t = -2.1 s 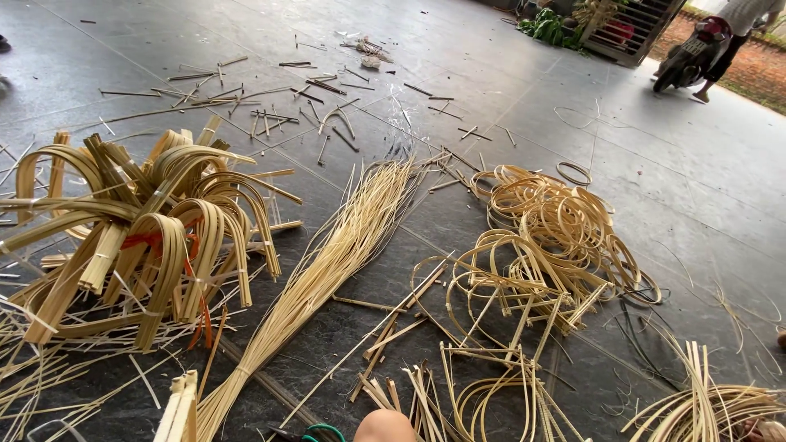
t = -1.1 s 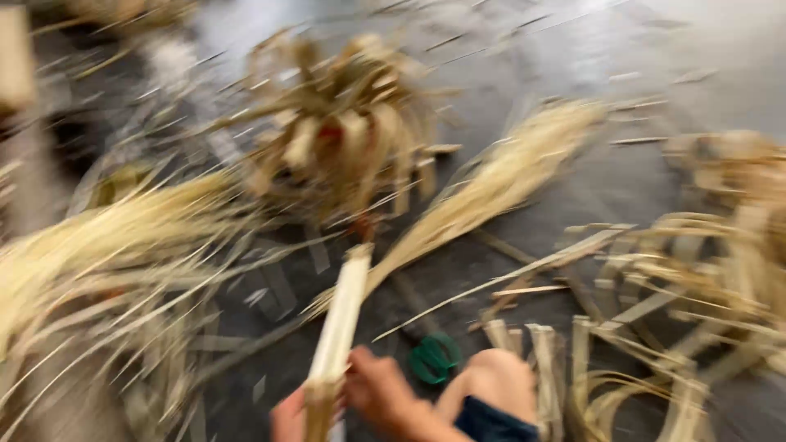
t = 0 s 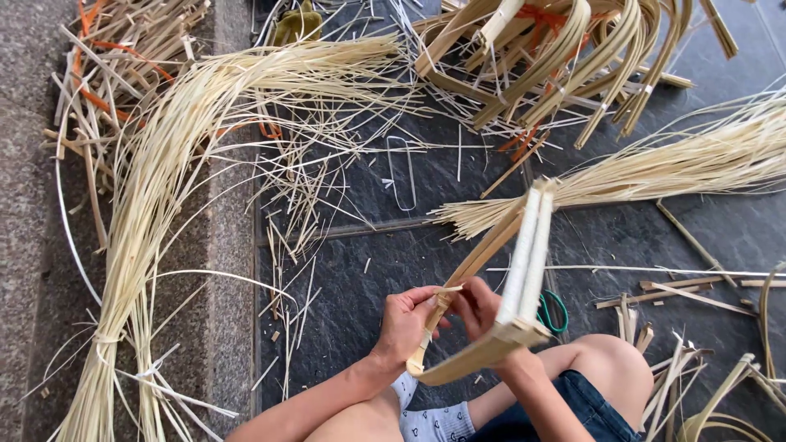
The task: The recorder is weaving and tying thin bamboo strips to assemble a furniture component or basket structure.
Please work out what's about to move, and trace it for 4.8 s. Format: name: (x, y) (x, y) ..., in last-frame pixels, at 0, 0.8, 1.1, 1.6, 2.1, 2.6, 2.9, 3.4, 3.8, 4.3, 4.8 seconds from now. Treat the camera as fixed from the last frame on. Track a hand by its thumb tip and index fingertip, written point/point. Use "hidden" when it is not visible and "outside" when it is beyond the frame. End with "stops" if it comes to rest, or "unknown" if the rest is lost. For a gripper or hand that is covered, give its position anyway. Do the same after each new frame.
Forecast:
tied D-shaped bamboo frame: (485, 295) (504, 310) (518, 328) (444, 260) (472, 272) (454, 239) (457, 247) (357, 210) (353, 200) (353, 204) (409, 224)
green-handled scissors: (550, 309) (550, 309) (550, 309) (550, 309) (550, 309) (550, 309) (550, 309) (531, 310) (468, 336) (433, 322) (484, 322)
thin bamboo binding strip: (450, 290) (440, 337) (442, 332) (441, 326) (453, 341) (445, 350) (452, 366) (433, 273) (448, 254) hidden hidden
left hand: (437, 296)/(452, 291) (435, 289)/(447, 283) (440, 294)/(451, 286) (436, 296)/(443, 262) (447, 306)/(452, 307) (451, 316)/(448, 316) (449, 329)/(444, 327) (371, 256)/(376, 228) (384, 268)/(383, 245) (379, 270)/(379, 248) (391, 305)/(401, 287)
right hand: (453, 298)/(455, 294) (434, 400)/(440, 405) (427, 414)/(435, 417) (473, 325)/(470, 326) (469, 334)/(465, 355) (454, 364)/(463, 388) (473, 385)/(489, 414) (537, 326)/(548, 307) (459, 336)/(469, 323) (418, 329)/(438, 316) (487, 310)/(493, 300)

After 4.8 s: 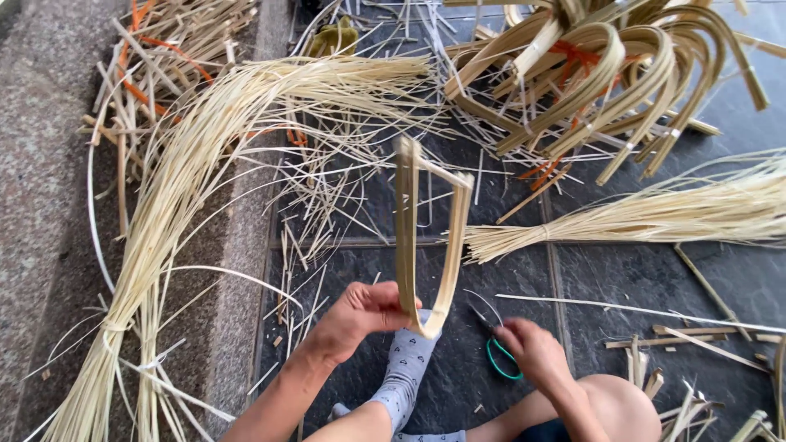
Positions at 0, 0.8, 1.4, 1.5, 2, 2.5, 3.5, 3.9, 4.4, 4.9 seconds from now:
tied D-shaped bamboo frame: (430, 239) (490, 308) (407, 306) (384, 310) (340, 333) (370, 375) (377, 378) (385, 377) (382, 373) (385, 380)
green-handled scissors: (497, 344) (509, 345) (509, 345) (509, 345) (499, 344) (499, 334) (556, 310) (499, 320) (532, 334) (523, 359)
left hand: (406, 319)/(417, 302) (453, 324)/(477, 336) (382, 214)/(395, 202) (384, 215)/(399, 206) (408, 249)/(425, 258) (437, 303)/(453, 307) (448, 305)/(460, 309) (447, 301)/(460, 304) (448, 296)/(466, 295) (453, 300)/(467, 301)
right hand: (501, 331)/(508, 321) (513, 291)/(504, 285) (460, 374)/(457, 353) (451, 387)/(445, 355) (504, 353)/(513, 330) (501, 342)/(505, 321) (531, 322)/(545, 296) (507, 330)/(516, 303) (526, 340)/(522, 313) (510, 345)/(507, 324)

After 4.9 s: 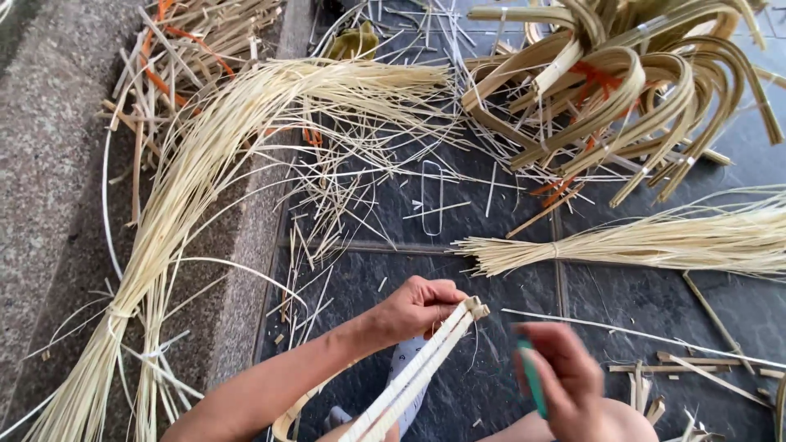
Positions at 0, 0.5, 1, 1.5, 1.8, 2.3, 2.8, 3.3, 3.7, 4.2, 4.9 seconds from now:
tied D-shaped bamboo frame: (391, 381) (394, 379) (388, 374) (380, 373) (378, 373) (370, 376) (365, 376) (409, 292) (451, 297) (440, 351) (408, 357)
green-handled scissors: (531, 368) (533, 366) (531, 344) (478, 328) (476, 323) (477, 331) (481, 330) (517, 314) (516, 303) (509, 310) (537, 306)
left hand: (464, 304)/(478, 306) (463, 305)/(477, 305) (458, 300)/(473, 301) (446, 297)/(461, 293) (445, 297)/(460, 294) (444, 307)/(459, 304) (444, 312)/(460, 308) (380, 209)/(389, 190) (417, 307)/(421, 260) (453, 278)/(469, 256) (462, 278)/(481, 270)
right hand: (517, 354)/(515, 333) (518, 350)/(516, 328) (517, 343)/(518, 323) (456, 339)/(480, 302) (449, 336)/(477, 291) (462, 324)/(481, 320) (468, 317)/(484, 324) (492, 315)/(480, 298) (499, 294)/(499, 279) (489, 296)/(491, 284) (526, 303)/(536, 282)

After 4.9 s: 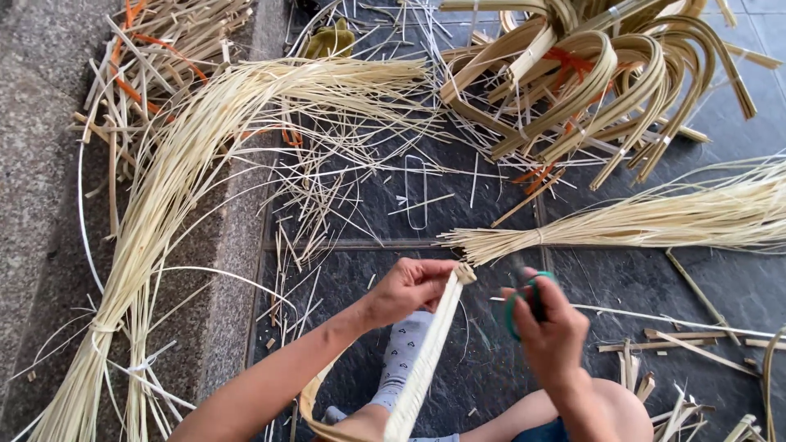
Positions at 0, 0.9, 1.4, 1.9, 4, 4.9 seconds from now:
tied D-shaped bamboo frame: (399, 362) (406, 368) (392, 381) (390, 384) outside hidden
green-handled scissors: (526, 302) (537, 307) (489, 329) (492, 335) (504, 333) (504, 333)
left hand: (449, 279)/(467, 269) (453, 291)/(471, 284) (447, 307)/(466, 297) (447, 314)/(469, 305) unknown
right hand: (514, 299)/(523, 278) (523, 310)/(527, 283) (471, 337)/(481, 287) (475, 331)/(492, 314) outside outside

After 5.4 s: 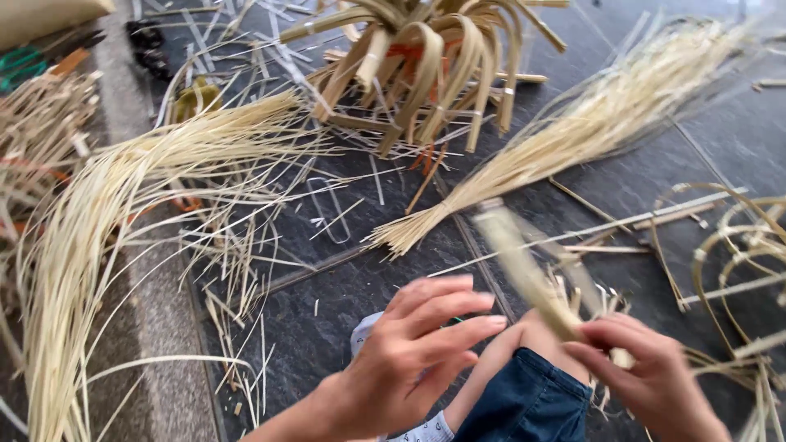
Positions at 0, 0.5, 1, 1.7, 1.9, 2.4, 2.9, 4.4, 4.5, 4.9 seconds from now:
D-shaped bamboo hoop: (534, 280) (315, 271) (317, 277) (334, 312) (340, 325) (341, 326) (334, 322) (218, 269) (223, 274) (260, 242)
D-shaped bamboo hoop: (547, 285) (317, 289) (318, 287) (337, 319) (343, 333) (345, 335) (334, 349) (345, 271) (322, 264) (291, 248)
left hand: (471, 359)/(495, 319) (304, 266)/(302, 250) (277, 297)/(296, 299) (290, 335)/(297, 341) (296, 348)/(298, 359) (308, 349)/(318, 340) (300, 342)/(311, 337) (231, 285)/(246, 270) (247, 282)/(261, 267) (277, 281)/(301, 271)
right hand: (575, 353)/(575, 335) (409, 309)/(394, 242) (379, 289)/(382, 245) (391, 305)/(388, 296) (395, 318)/(390, 308) (390, 318)/(392, 310) (401, 319)/(388, 285) (397, 288)/(391, 268) (375, 296)/(370, 281) (330, 342)/(326, 304)

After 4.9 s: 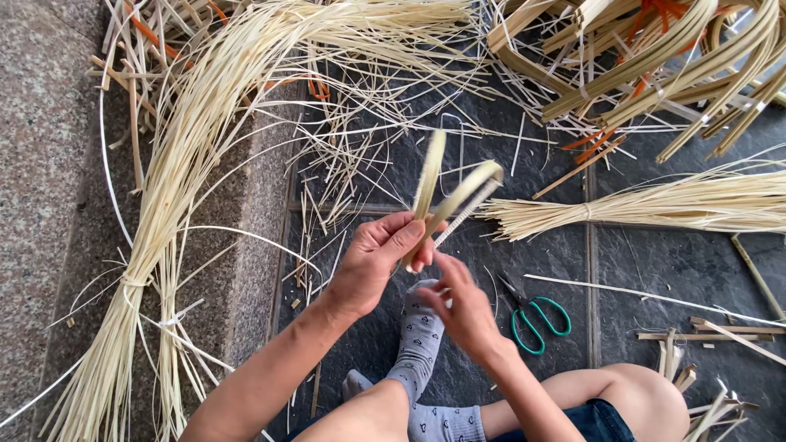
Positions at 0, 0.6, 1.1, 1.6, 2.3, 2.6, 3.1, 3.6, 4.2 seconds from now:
D-shaped bamboo hoop: (429, 184) (445, 264) (441, 292) (439, 294) (440, 294) (418, 292) (437, 293) (410, 294) (427, 290)
D-shaped bamboo hoop: (461, 206) (440, 277) (442, 302) (440, 304) (439, 304) (416, 301) (438, 304) (410, 302) (427, 301)
left hand: (413, 226)/(440, 225) (412, 260)/(415, 277) (403, 287)/(406, 297) (406, 289)/(411, 301) (407, 297)/(415, 304) (398, 277)/(407, 304) (394, 294)/(409, 302) (396, 298)/(409, 297) (368, 313)/(390, 269)
right hand: (418, 296)/(427, 257) (476, 283)/(490, 268) (471, 284)/(484, 286) (443, 320)/(459, 274) (433, 317)/(450, 302) (422, 316)/(423, 295) (621, 283)/(616, 288) (411, 302)/(411, 285) (570, 307)/(592, 282)

